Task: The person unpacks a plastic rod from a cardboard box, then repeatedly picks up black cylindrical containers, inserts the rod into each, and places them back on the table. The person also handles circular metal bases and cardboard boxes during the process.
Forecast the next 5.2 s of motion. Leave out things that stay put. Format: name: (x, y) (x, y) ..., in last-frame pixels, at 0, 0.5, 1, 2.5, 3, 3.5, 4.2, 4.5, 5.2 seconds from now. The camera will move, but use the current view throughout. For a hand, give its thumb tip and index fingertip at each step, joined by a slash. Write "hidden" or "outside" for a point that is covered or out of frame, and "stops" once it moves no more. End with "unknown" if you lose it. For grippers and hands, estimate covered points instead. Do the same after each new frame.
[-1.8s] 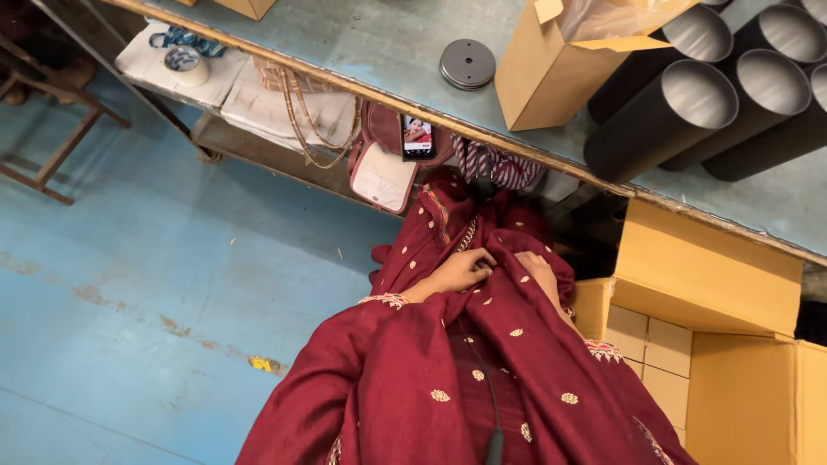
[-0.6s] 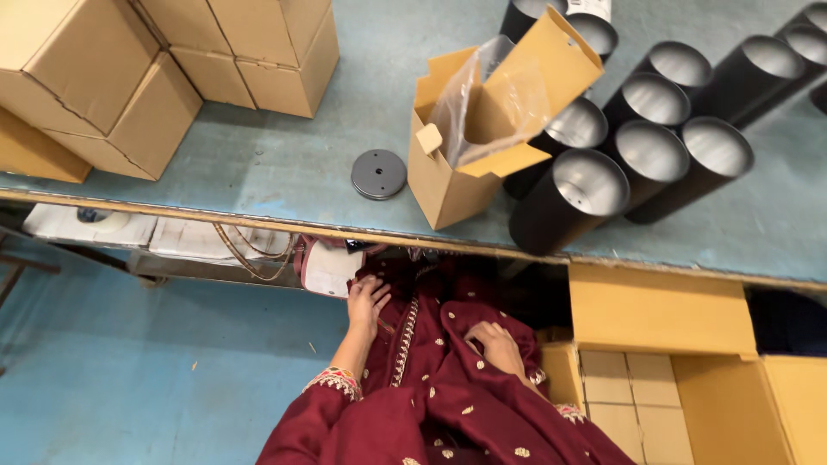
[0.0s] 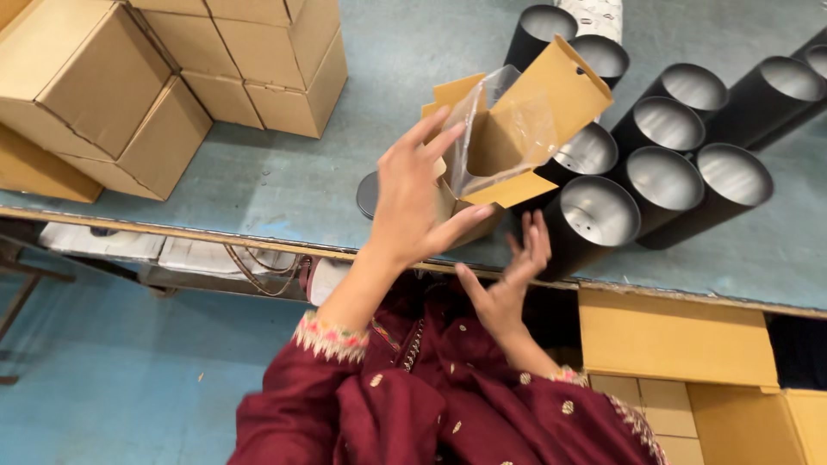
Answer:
small cardboard box: (485, 161) (469, 174) (473, 173) (466, 185) (471, 185) (471, 183) (491, 192) (505, 211) (199, 149)
clear plastic bag: (501, 132) (483, 168) (469, 152) hidden hidden hidden hidden hidden hidden
left hand: (484, 211)/(449, 134) (516, 231)/(455, 227) (448, 211)/(443, 201) (446, 204)/(421, 177) (442, 184)/(430, 182) (441, 184)/(419, 170) (523, 206)/(477, 133) (539, 253)/(496, 153) (235, 187)/(160, 171)
right hand: (457, 266)/(533, 228) (449, 220)/(537, 183) (456, 216)/(497, 169) (462, 186)/(457, 167) (441, 208)/(457, 175) (444, 200)/(458, 178) (516, 228)/(522, 217) (532, 290)/(549, 278) (473, 366)/(474, 354)

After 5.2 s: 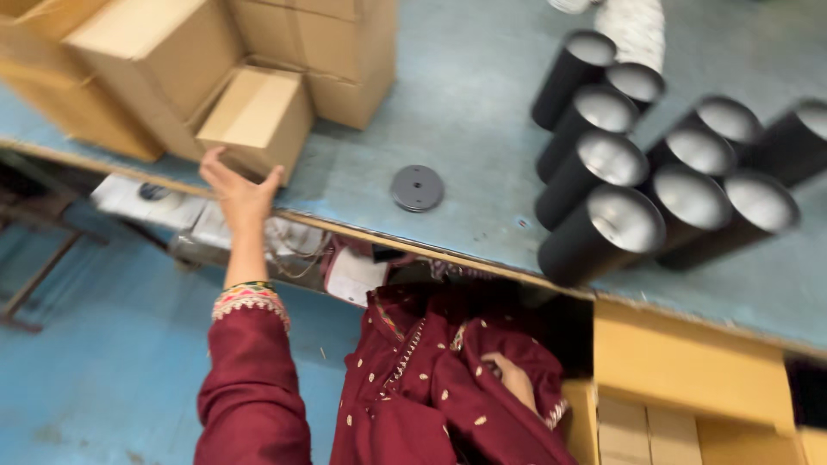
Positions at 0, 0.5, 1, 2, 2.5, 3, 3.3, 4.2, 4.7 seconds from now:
clear plastic rod with pins: hidden (631, 140) (631, 140) (663, 105) (678, 88) (727, 124) (543, 284) (438, 331) (428, 281)
black metal cylinder: (601, 235) (601, 235) (601, 235) (601, 235) (601, 235) (601, 235) (601, 235) (591, 261) (587, 305)
left hand: (279, 166)/(217, 142) (421, 203)/(404, 172) (453, 221)/(441, 193) (444, 284)/(432, 260) unknown
right hand: (479, 372)/(481, 361) (472, 368)/(473, 361) (476, 356)/(473, 350) (640, 163)/(634, 165) (669, 97)/(667, 93) (795, 119)/(797, 108) (586, 270)/(582, 258) (566, 270)/(612, 217) (640, 324)/(650, 279)

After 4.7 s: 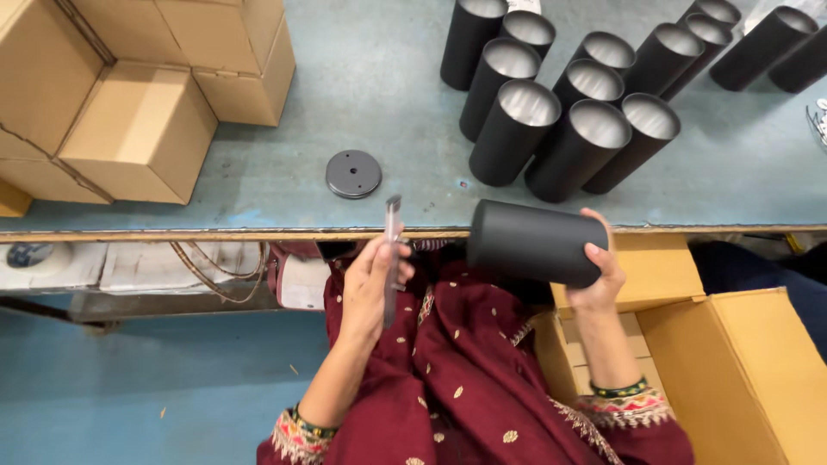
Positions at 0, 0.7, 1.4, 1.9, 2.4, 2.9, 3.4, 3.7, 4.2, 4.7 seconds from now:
clear plastic rod with pins: (392, 262) (321, 210) (410, 218) (449, 213) (444, 205) (433, 209) (431, 215) (419, 201) (396, 182) (359, 179)
black metal cylinder: (538, 243) (431, 222) (461, 212) (479, 213) (477, 215) (478, 218) (476, 216) (471, 206) (468, 200) (425, 159)
round metal base disc: hidden (389, 224) (410, 210) (447, 205) (447, 202) (444, 206) (438, 200) (427, 193) (411, 187) (405, 180)
left hand: (387, 249)/(401, 232) (333, 220)/(324, 194) (405, 229)/(402, 201) (438, 223)/(442, 194) (438, 214)/(443, 188) (434, 192)/(424, 171) (419, 217)/(420, 183) (410, 182)/(400, 166) (405, 193)/(396, 169) (351, 156)/(362, 164)
right hand: (585, 246)/(582, 206) (486, 208)/(456, 186) (518, 198)/(484, 173) (535, 203)/(500, 178) (526, 204)/(495, 186) (525, 206)/(496, 189) (522, 202)/(495, 189) (518, 197)/(497, 184) (520, 189)/(500, 172) (461, 160)/(475, 120)

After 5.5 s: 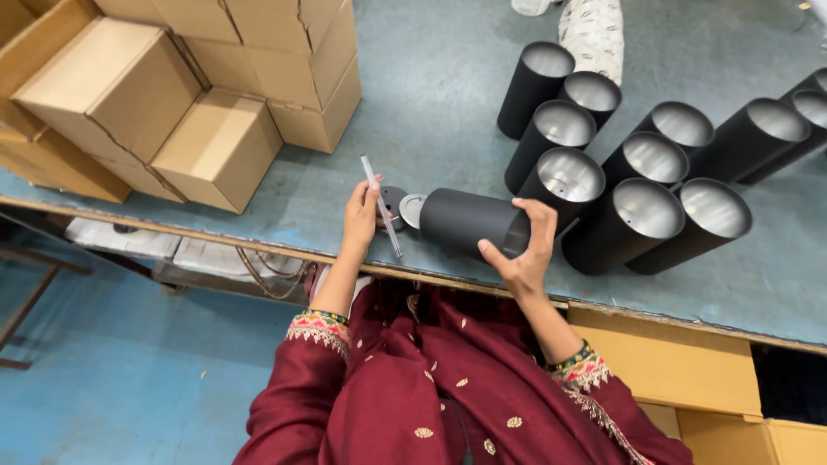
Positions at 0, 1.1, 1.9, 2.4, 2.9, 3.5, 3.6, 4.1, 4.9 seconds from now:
clear plastic rod with pins: (381, 207) (381, 224) (387, 273) (412, 273) (457, 262) (421, 261) (427, 263) (446, 267) (432, 274)
black metal cylinder: (474, 225) (754, 291) (740, 238) stops
black metal cylinder: (694, 223) (694, 223) (691, 229) (697, 231) (761, 314) (507, 287) (509, 288) (507, 292) (501, 288)
round metal base disc: hidden hidden hidden hidden hidden (479, 295) (474, 298) (460, 299) (446, 286)
left hand: (373, 185)/(381, 177) (406, 214)/(391, 202) (380, 243)/(397, 230) (405, 250)/(420, 237) (457, 264)/(457, 243) (428, 277)/(422, 241) (431, 278)/(427, 242) (451, 285)/(443, 249) (445, 275)/(436, 241)
right hand: (485, 241)/(521, 203) (745, 285)/(804, 262) (694, 237)/(727, 195) (701, 250)/(725, 189) (769, 373)/outside (577, 301)/(551, 262) (576, 302)/(552, 262) (568, 308)/(554, 265) (555, 306)/(547, 265)

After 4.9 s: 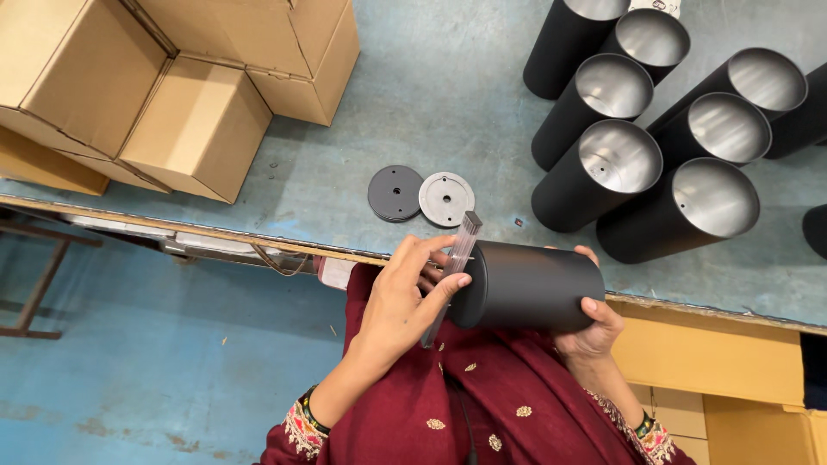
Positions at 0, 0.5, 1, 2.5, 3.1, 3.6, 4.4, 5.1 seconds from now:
clear plastic rod with pins: (450, 278) (466, 274) (470, 313) (456, 272) (418, 203) (381, 107) (346, 97) (426, 163)
black metal cylinder: (527, 287) (522, 281) (513, 302) (520, 274) (511, 234) (545, 266) (792, 291) (799, 209)
round metal base disc: (465, 283) (482, 277) (491, 302) (475, 259) (424, 207) (384, 177) (373, 155) (424, 197)
left hand: (464, 279)/(454, 239) (431, 284)/(465, 260) (452, 312)/(482, 296) (443, 287)/(468, 249) (410, 192)/(431, 195) (379, 114)/(380, 125) (357, 106)/(360, 97) (421, 171)/(420, 162)
right hand: (587, 302)/(578, 250) (582, 286)/(554, 248) (564, 280)/(522, 274) (583, 277)/(542, 252) (543, 270)/(587, 203) (580, 297)/(619, 237) (789, 296)/outside (758, 210)/(809, 200)

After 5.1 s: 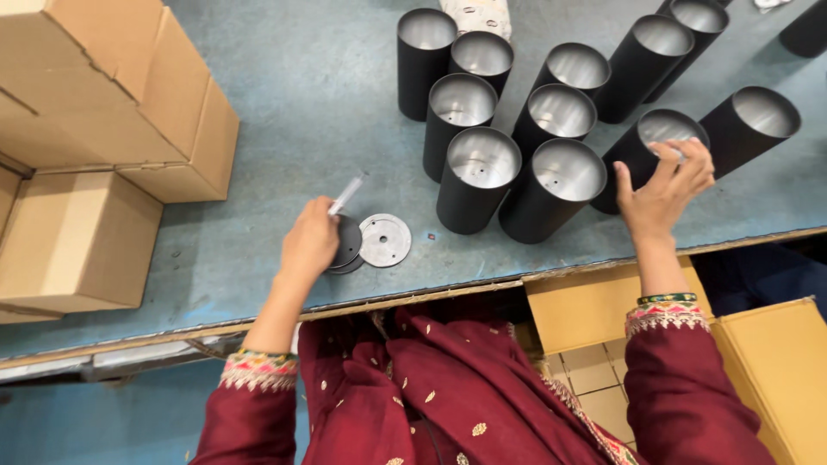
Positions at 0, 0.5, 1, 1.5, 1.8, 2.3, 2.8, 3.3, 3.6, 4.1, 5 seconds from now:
clear plastic rod with pins: (336, 207) (257, 277) (294, 289) (369, 262) (388, 259) (410, 276) (417, 282) (402, 303) (398, 308) (394, 274) (324, 190)
black metal cylinder: (646, 158) (598, 134) stops
black metal cylinder: (553, 190) (553, 190) (579, 204) (510, 265) (461, 275) (460, 280) (459, 288) (455, 294) (460, 284) (451, 280) (506, 252)
round metal base disc: hidden hidden hidden (473, 262) (430, 281) (414, 290) (420, 299) (415, 306) (424, 290) (400, 289) (329, 223)
left hand: (334, 216)/(330, 208) (254, 269)/(271, 251) (284, 282)/(304, 265) (366, 270)/(371, 245) (389, 282)/(383, 254) (415, 298)/(406, 265) (371, 303)/(400, 281) (402, 319)/(394, 264) (386, 318)/(409, 276) (388, 293)/(380, 251) (325, 211)/(322, 186)
right hand: (621, 167)/(653, 149) (598, 113)/(653, 59) (587, 223)/(636, 160) (583, 265)/(543, 236) (528, 264)/(488, 242) (522, 270)/(481, 245) (518, 272)/(479, 259) (508, 271)/(469, 263) (514, 267)/(475, 260) (509, 271)/(478, 248) (537, 287)/(585, 211)

